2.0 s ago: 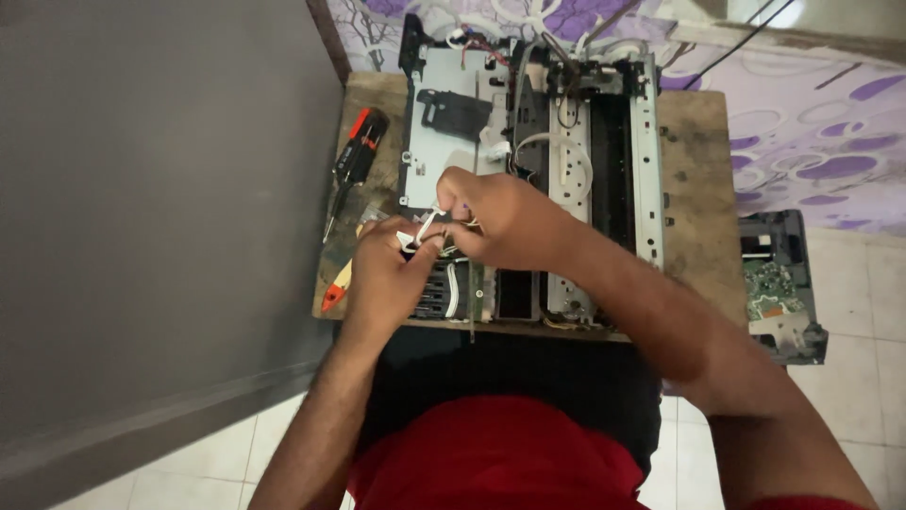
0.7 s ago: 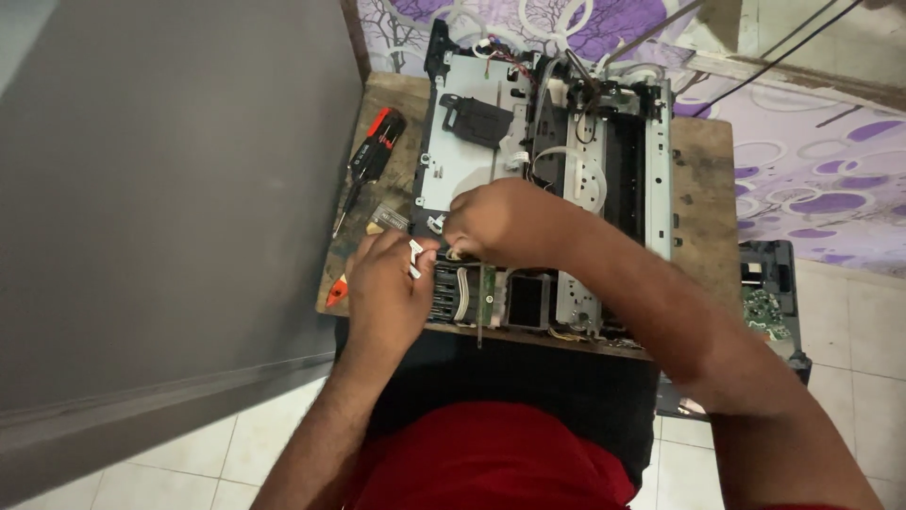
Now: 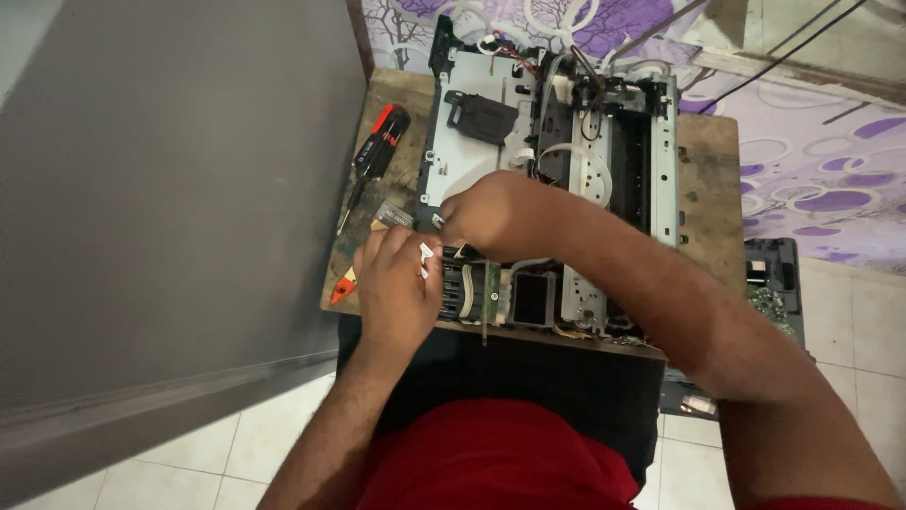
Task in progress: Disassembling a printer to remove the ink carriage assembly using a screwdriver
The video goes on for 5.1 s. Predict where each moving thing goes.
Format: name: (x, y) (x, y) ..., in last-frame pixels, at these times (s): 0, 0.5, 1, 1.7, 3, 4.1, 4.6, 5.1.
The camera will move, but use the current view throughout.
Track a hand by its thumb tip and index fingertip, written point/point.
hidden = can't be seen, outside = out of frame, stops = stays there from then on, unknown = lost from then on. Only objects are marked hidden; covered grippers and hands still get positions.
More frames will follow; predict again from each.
bundle of white wires with connectors: (437, 252) (434, 251) (434, 253) (437, 247) (443, 233) (437, 236) (453, 243) (453, 243)
left hand: (435, 255)/(436, 249) (434, 251)/(433, 245) (435, 252)/(436, 244) (433, 256)/(429, 255) (433, 253)/(419, 201) (440, 259)/(391, 199) (380, 234)/(384, 218) (389, 274)/(403, 266)
right hand: (457, 236)/(473, 242) (453, 229)/(463, 239) (453, 241)/(460, 235) (435, 240)/(443, 230) (465, 241)/(470, 244) (438, 231)/(450, 226) (582, 218)/(570, 181) (768, 314)/(769, 301)

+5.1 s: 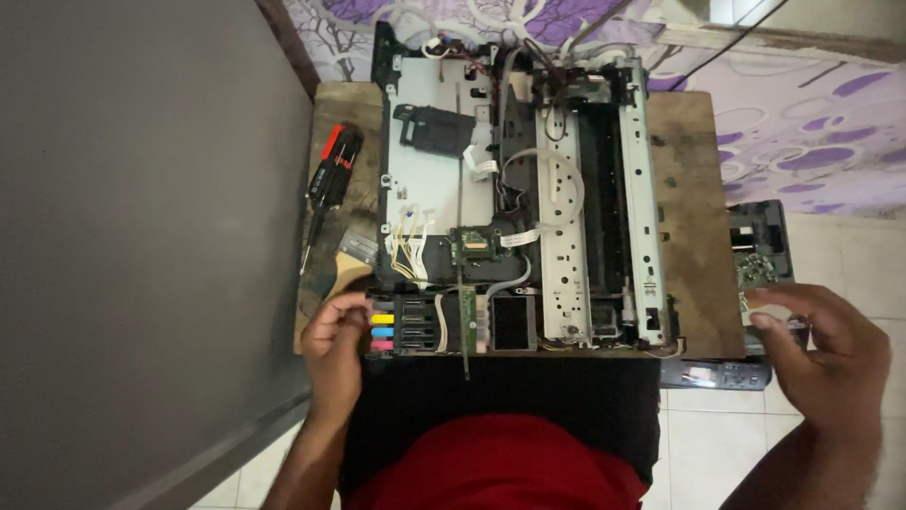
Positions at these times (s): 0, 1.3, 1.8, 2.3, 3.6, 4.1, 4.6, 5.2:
opened printer chassis: (520, 201) (545, 227) (532, 221) (536, 228) (615, 269) (633, 278) (642, 262) (661, 280)
left hand: (356, 312)/(370, 301) (461, 382)/(458, 365) (422, 338)/(442, 344) (471, 376)/(461, 349) outside/(615, 471) (444, 310)/(443, 259) (508, 424)/(518, 396) (468, 326)/(476, 303)
right hand: (756, 312)/(756, 299) (709, 332)/(753, 298) (723, 322)/(763, 292) (681, 336)/(741, 293) (604, 447)/(705, 396) (696, 458)/(746, 381) (812, 358)/(862, 304) (833, 362)/(866, 327)

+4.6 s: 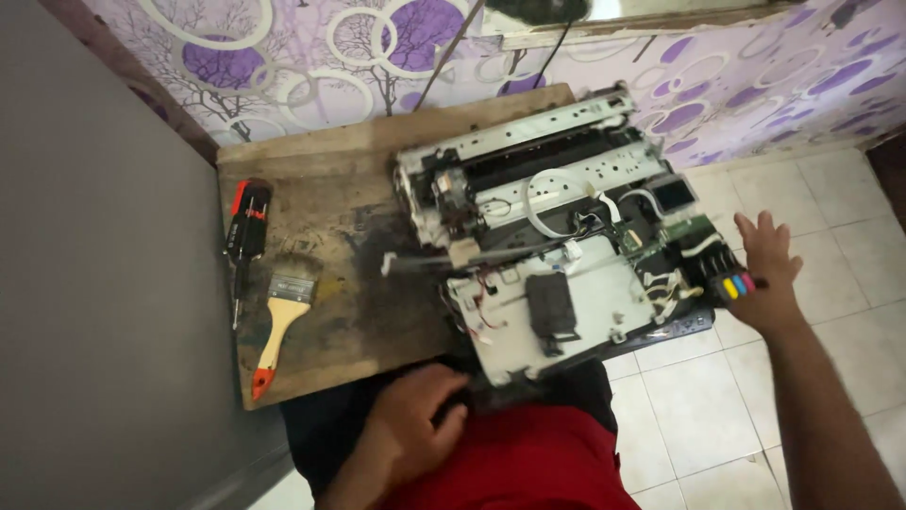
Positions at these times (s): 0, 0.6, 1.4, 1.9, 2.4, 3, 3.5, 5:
opened printer chassis: (555, 238) (572, 248) (562, 241) (558, 240) (556, 244) (502, 245) (463, 215) (458, 218)
left hand: (462, 408)/(466, 381) (398, 326)/(403, 306) (422, 298)/(419, 293) (379, 253)/(371, 201) (372, 250)/(384, 209) (365, 362)/(339, 333) (330, 368)/(311, 346) (437, 390)/(431, 399)
right hand: (711, 279)/(731, 221) (723, 274)/(737, 238) (683, 276)/(689, 265) (663, 280)/(680, 261) (683, 275)/(687, 247) (659, 199)/(627, 170) (597, 148)/(564, 127) (629, 207)/(599, 192)

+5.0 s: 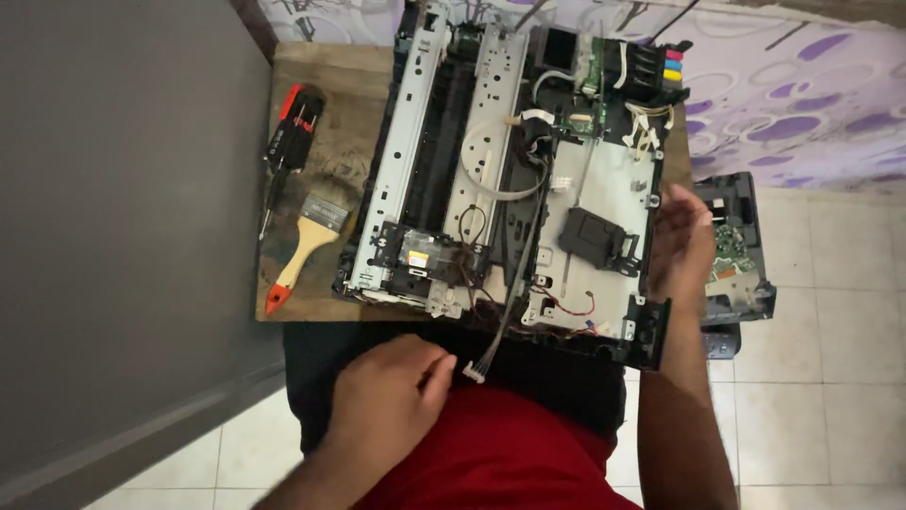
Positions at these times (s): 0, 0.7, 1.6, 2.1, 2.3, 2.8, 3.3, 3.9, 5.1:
small green circuit board with ribbon cable: (580, 122) (580, 122) (583, 124) (581, 115) (589, 94) (600, 77) (647, 175) hidden (618, 222)
thin black wire: (471, 234) (471, 234) (471, 234) (471, 234) (471, 234) (471, 234) (471, 234) (471, 234) (466, 259)
left hand: (449, 360)/(441, 367) (372, 289)/(377, 271) (360, 292)/(368, 282) (360, 293)/(370, 281) (357, 291)/(370, 285) (360, 292)/(371, 283) (356, 289)/(368, 282) (360, 291)/(368, 283) (466, 270)/(456, 265)
right hand: (710, 217)/(678, 191) (666, 224)/(668, 204) (587, 149)/(579, 103) (580, 129)/(565, 91) (586, 114)/(578, 94) (599, 93)/(594, 88) (653, 174)/(669, 148) (600, 218)/(638, 187) (470, 256)/(469, 247)

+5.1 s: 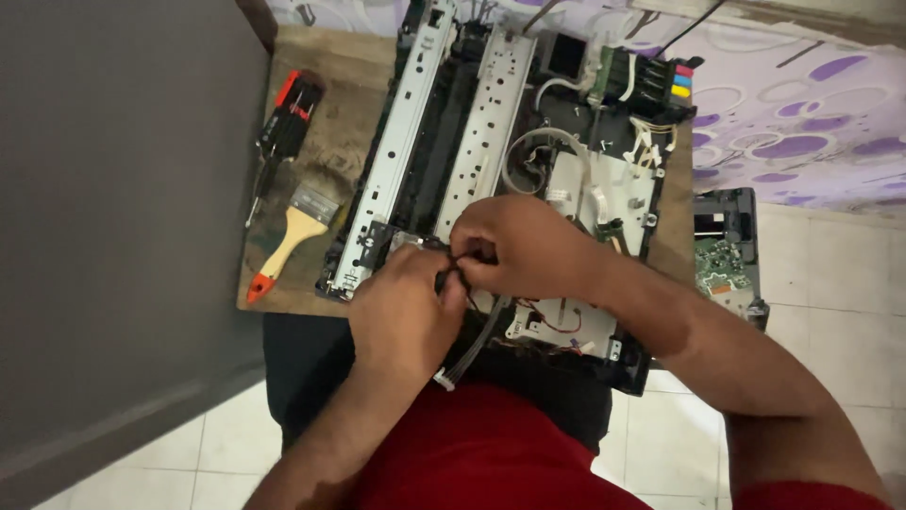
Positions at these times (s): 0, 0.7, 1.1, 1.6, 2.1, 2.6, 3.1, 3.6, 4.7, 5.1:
thin black wire: (456, 266) (454, 266) (454, 263) (447, 265) (449, 262) (456, 252) (465, 251) (461, 260) (446, 269) (444, 272)
left hand: (455, 279)/(446, 272) (449, 284)/(442, 278) (449, 280)/(437, 278) (446, 280)/(433, 277) (442, 293)/(432, 286) (439, 288)/(424, 291) (438, 329)/(421, 320) (456, 299)/(434, 276) (435, 293)/(434, 275) (432, 292)/(431, 285)
right hand: (459, 266)/(458, 257) (455, 258)/(449, 249) (460, 257)/(458, 248) (454, 257)/(445, 251) (457, 255)/(446, 251) (461, 246)/(447, 235) (471, 247)/(464, 238) (473, 258)/(468, 256) (460, 268)/(454, 263) (457, 273)/(457, 268)

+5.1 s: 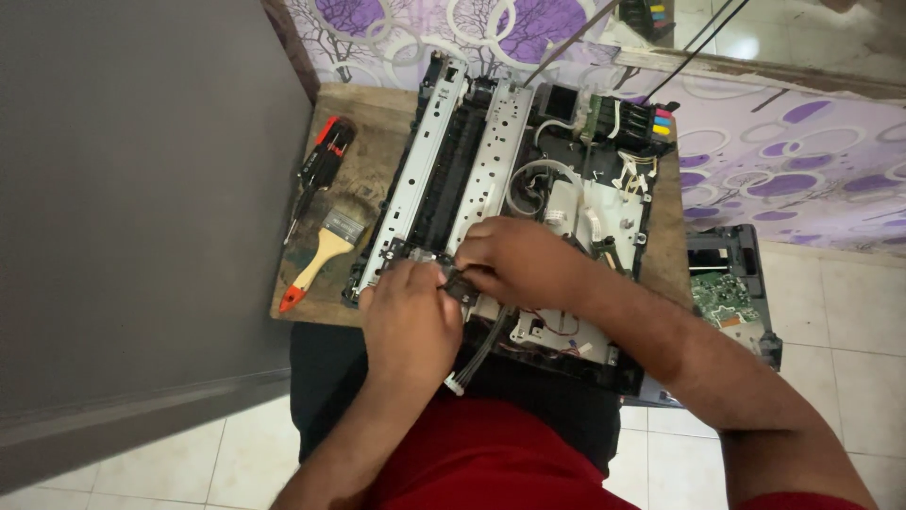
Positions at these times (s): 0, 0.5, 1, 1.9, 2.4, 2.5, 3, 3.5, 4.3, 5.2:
thin black wire: (454, 276) (455, 277) (459, 268) (453, 265) (451, 321) (453, 315) (426, 309) (426, 309) (427, 325) (396, 333)
left hand: (443, 293)/(443, 286) (447, 295)/(440, 292) (439, 294)/(443, 277) (436, 304)/(428, 305) (469, 357)/(463, 344) (468, 386)/(468, 340) (400, 432)/(409, 330) (389, 313)/(379, 300) (434, 361)/(425, 358) (400, 363)/(401, 415)
right hand: (465, 277)/(465, 273) (461, 271)/(468, 269) (472, 262)/(463, 258) (479, 246)/(484, 246) (472, 231)/(477, 229) (470, 230)/(476, 200) (480, 288)/(481, 235) (471, 304)/(476, 248) (470, 310)/(472, 256) (469, 303)/(466, 258)

